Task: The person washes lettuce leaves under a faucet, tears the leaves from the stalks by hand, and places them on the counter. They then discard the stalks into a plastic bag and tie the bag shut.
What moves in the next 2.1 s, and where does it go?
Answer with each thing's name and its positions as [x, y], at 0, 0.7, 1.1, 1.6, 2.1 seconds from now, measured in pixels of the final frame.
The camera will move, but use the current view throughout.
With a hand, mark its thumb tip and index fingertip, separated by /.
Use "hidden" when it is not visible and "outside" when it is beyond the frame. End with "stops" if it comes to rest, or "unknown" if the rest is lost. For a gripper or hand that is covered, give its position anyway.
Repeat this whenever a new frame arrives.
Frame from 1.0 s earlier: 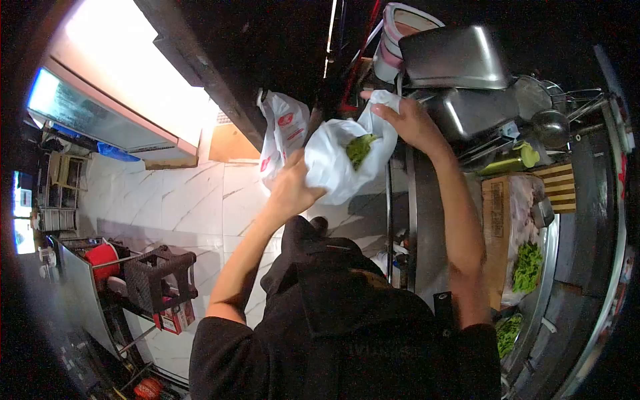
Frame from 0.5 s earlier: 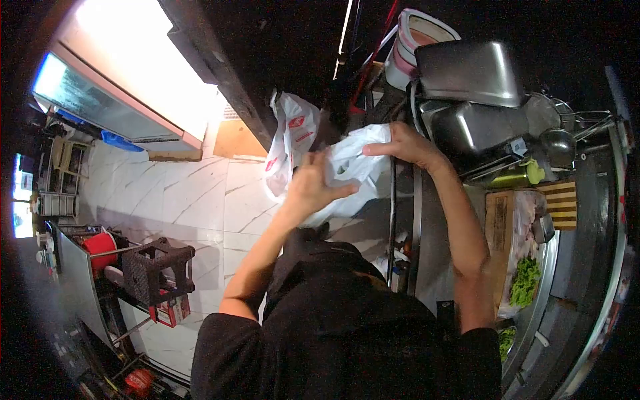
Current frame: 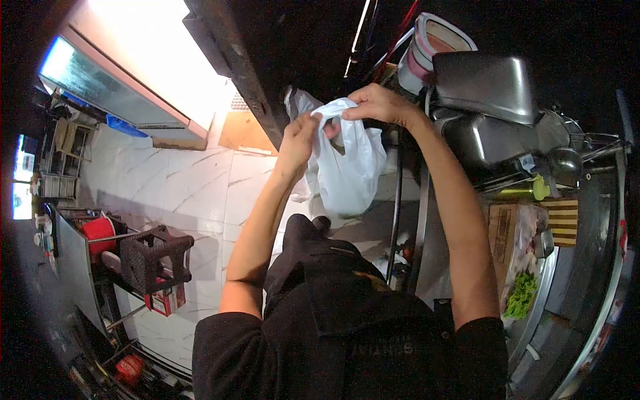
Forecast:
plain white plastic bag: [349, 165] [325, 142] [323, 154] [334, 161] [346, 194]
left hand: [325, 119]/[331, 122] [289, 99]/[280, 97] [297, 108]/[292, 99] [303, 121]/[309, 100] [340, 171]/[353, 152]
right hand: [348, 116]/[349, 114] [305, 74]/[315, 72] [290, 106]/[292, 103] [409, 239]/[408, 232] outside

